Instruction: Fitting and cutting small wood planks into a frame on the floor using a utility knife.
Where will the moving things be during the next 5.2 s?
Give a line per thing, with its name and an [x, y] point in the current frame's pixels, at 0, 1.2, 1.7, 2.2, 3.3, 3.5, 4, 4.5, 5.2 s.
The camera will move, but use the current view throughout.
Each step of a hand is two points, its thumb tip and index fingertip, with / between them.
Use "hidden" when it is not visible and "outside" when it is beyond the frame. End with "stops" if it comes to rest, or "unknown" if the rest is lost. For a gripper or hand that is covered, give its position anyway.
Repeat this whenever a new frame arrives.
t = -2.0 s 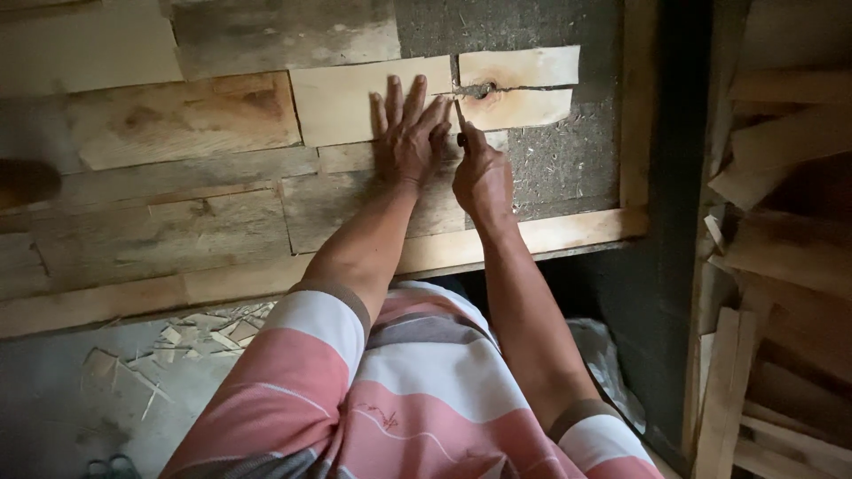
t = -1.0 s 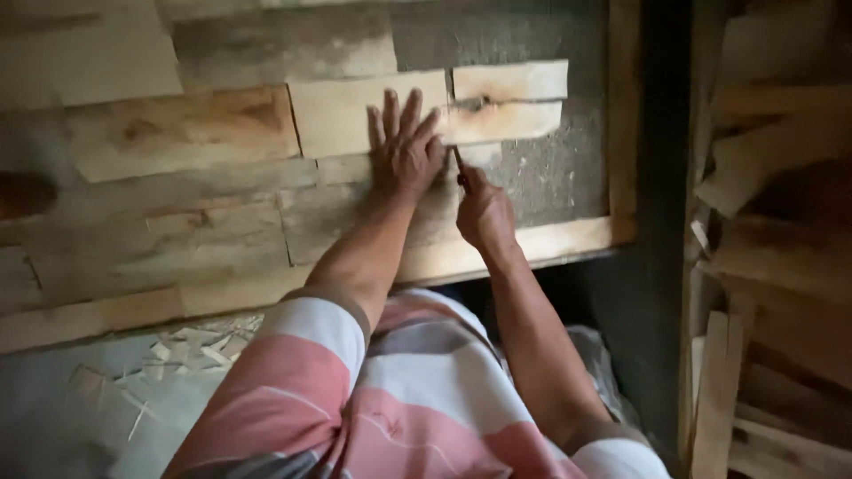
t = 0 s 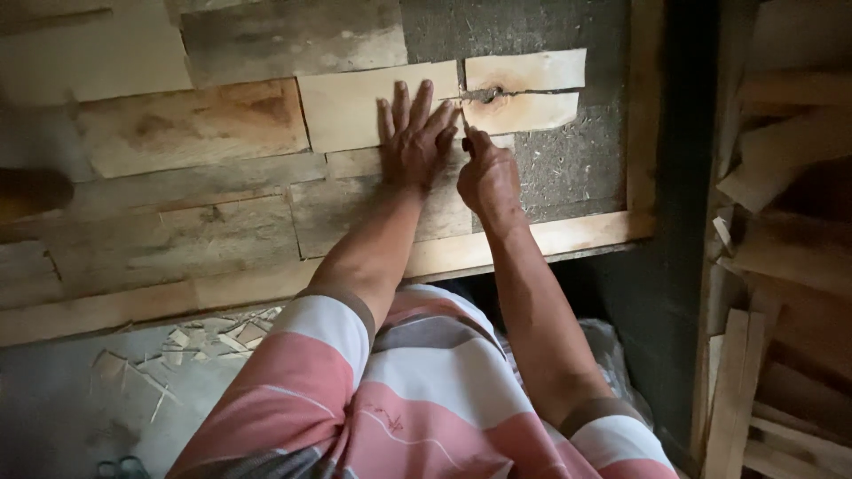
red utility knife: [469, 136] [471, 125] [470, 127] [470, 151] [574, 98] [601, 92] [482, 132] [579, 106] [603, 138]
veneer offcut with rounded corner: [523, 113] [523, 113] [523, 113] [523, 113] [516, 114] [522, 110] [522, 111] [522, 112] [524, 130]
right hand: [476, 152]/[466, 130] [480, 149]/[473, 121] [477, 153]/[471, 121] [477, 170]/[466, 147] [569, 112]/[571, 102] [589, 109]/[600, 90] [500, 138]/[499, 128] [562, 120]/[562, 104] [574, 140]/[578, 139]

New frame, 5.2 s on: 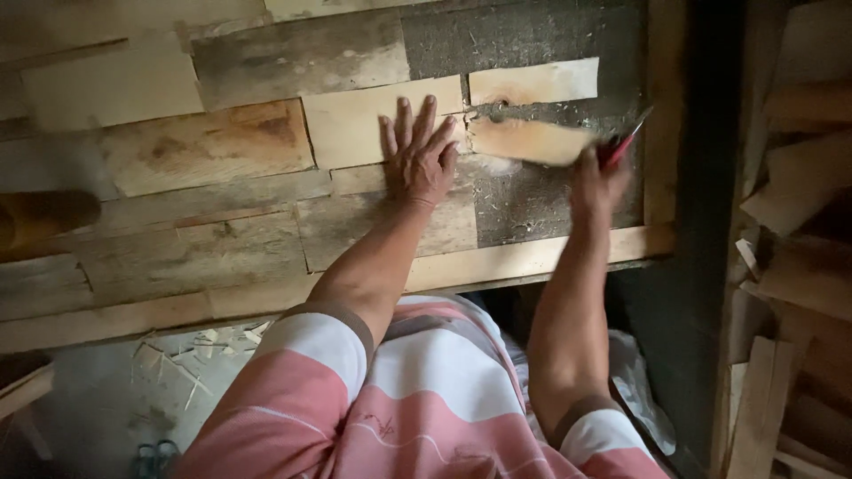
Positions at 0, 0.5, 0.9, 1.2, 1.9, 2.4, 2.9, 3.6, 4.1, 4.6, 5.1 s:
red utility knife: [620, 148] [638, 56] [603, 111] [486, 133] [513, 133] [477, 147] [475, 144] [470, 157] [473, 167] [484, 181] [481, 163]
veneer offcut with rounded corner: [531, 141] [534, 70] [608, 54] stops
right hand: [589, 148]/[594, 148] [619, 71]/[642, 39] [582, 106]/[601, 94] [475, 148]/[488, 144] [499, 150]/[505, 137] [478, 171]/[478, 133] [469, 167]/[476, 131] [469, 180]/[474, 146] [485, 192]/[478, 156] [485, 203]/[481, 167] [487, 186]/[482, 153]

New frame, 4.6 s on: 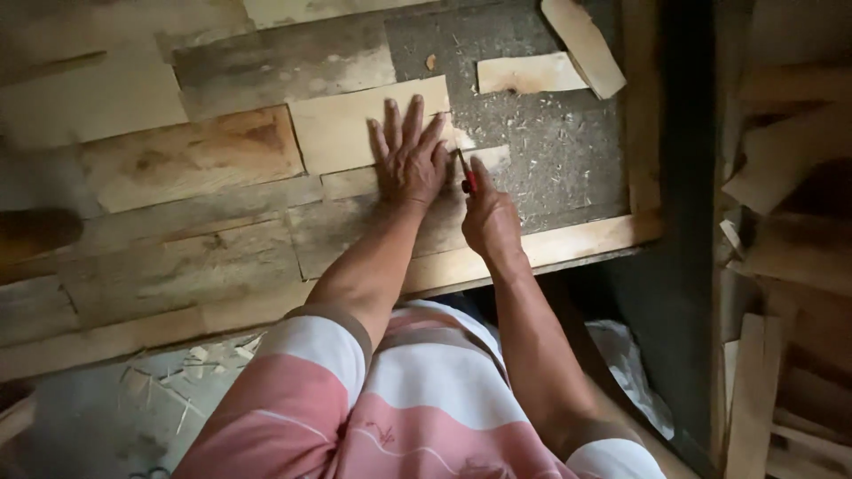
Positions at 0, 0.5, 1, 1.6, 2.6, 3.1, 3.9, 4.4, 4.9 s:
red utility knife: [469, 176] [464, 158] [459, 166] [484, 164] [569, 129] [580, 150] stops
veneer offcut with rounded corner: [583, 45] [583, 45] [583, 45] [583, 45] [583, 45] [582, 14] [554, 7] [571, 63] [535, 31]
rectangular veneer offcut: [532, 73] [532, 73] [532, 73] [532, 73] [532, 73] [532, 73] outside [558, 65] [526, 41]
small wood chip: [465, 138] [465, 138] [465, 138] [480, 125] [548, 99] [548, 99] [548, 99] hidden hidden
left hand: [441, 144]/[439, 110] [447, 139]/[441, 111] [445, 138]/[440, 106] [438, 142]/[438, 108] [439, 131]/[412, 85] [441, 133]/[414, 84] stops
right hand: [471, 196]/[466, 161] [472, 179]/[466, 147] [471, 183]/[460, 156] [486, 177]/[481, 149] [572, 127]/[612, 115] [592, 77]/[621, 34] [559, 77]/[584, 35] [541, 123]/[558, 104] [533, 81]/[552, 67]

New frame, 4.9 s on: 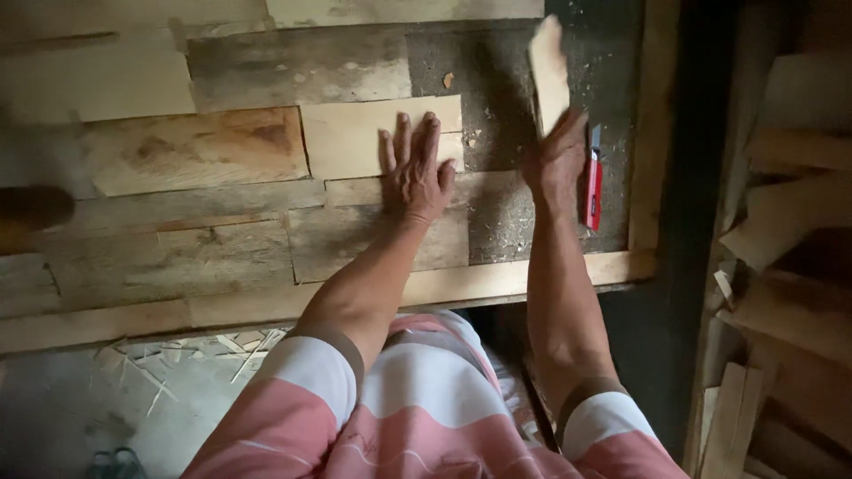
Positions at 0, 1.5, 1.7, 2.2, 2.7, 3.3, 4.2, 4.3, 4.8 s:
veneer offcut with rounded corner: [549, 77] [481, 155] [329, 178] [97, 377] [133, 380] hidden hidden hidden hidden
rectangular veneer offcut: [541, 96] [478, 160] [330, 181] [110, 371] [141, 376] hidden hidden hidden hidden
wide pale wood plank: [382, 137] [382, 137] [382, 137] [382, 137] [382, 137] [382, 137] [388, 111] stops
left hand: [452, 161]/[431, 115] [413, 161]/[412, 135] [372, 216]/[381, 204] [165, 347]/[188, 329] [125, 372]/[156, 358] [165, 316]/[177, 319] [326, 177]/[311, 134] [332, 168]/[311, 129] [333, 163]/[314, 126]
right hand: [541, 119]/[560, 108] [446, 206]/[453, 183] [377, 227]/[382, 190] [142, 405]/[104, 359] [122, 407]/[90, 380] [390, 213]/[395, 202] [468, 125]/[466, 122] [454, 131]/[462, 124] [465, 127]/[463, 107]

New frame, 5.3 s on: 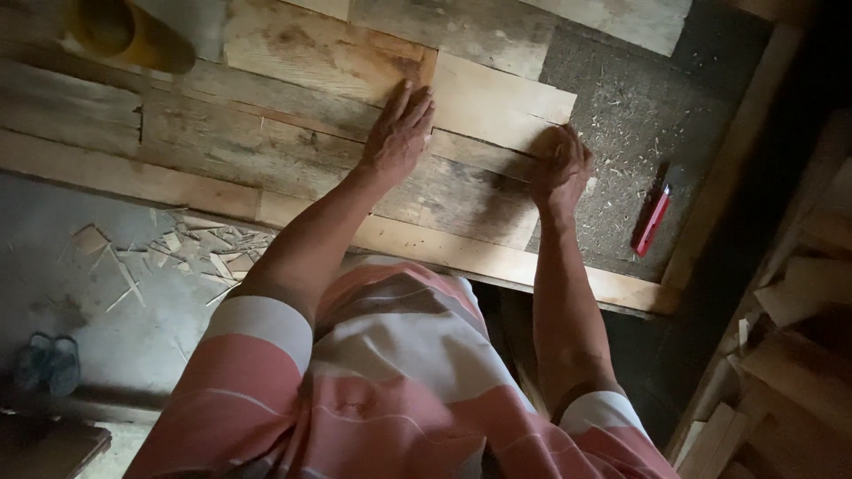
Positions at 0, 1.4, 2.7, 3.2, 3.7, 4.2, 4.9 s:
red utility knife: [652, 220] [426, 152] outside outside outside [65, 112] [120, 91]
wide pale wood plank: [502, 104] [466, 81] stops
strip of brown paper tape: hidden hidden outside outside outside [14, 71] [73, 64]
left hand: [432, 138]/[431, 101] [92, 174]/[93, 165] outside outside outside outside [13, 26]/outside
right hand: [549, 152]/[559, 127] [436, 161]/[434, 157] outside outside outside/[1, 52] [59, 85]/[88, 75] [115, 76]/[127, 71]

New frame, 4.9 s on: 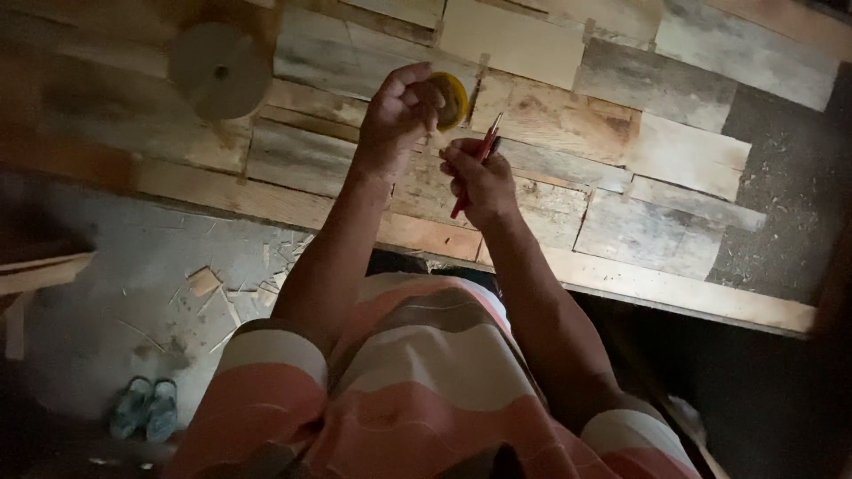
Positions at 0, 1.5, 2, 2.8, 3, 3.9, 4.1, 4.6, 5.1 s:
red utility knife: [479, 162] [503, 100] [504, 107] [496, 99] [497, 89] [490, 87] [499, 88] [478, 81] [531, 132]
strip of brown paper tape: [437, 138] [450, 93] [461, 114] [448, 117] [444, 115] [422, 114] [431, 95] [433, 103] [471, 158]
left hand: [435, 111]/[429, 69] [415, 99]/[405, 85] [442, 89]/[408, 85] [429, 111]/[427, 102] [424, 112]/[416, 103] [401, 123]/[382, 121] [411, 106]/[394, 104] [419, 108]/[404, 109] [451, 172]/[433, 165]
right hand: [454, 149]/[454, 145] [464, 102]/[481, 106] [470, 117]/[488, 120] [472, 109]/[480, 109] [463, 95]/[479, 88] [451, 85]/[475, 80] [481, 74]/[483, 84] [432, 89]/[476, 74] [513, 124]/[510, 129]

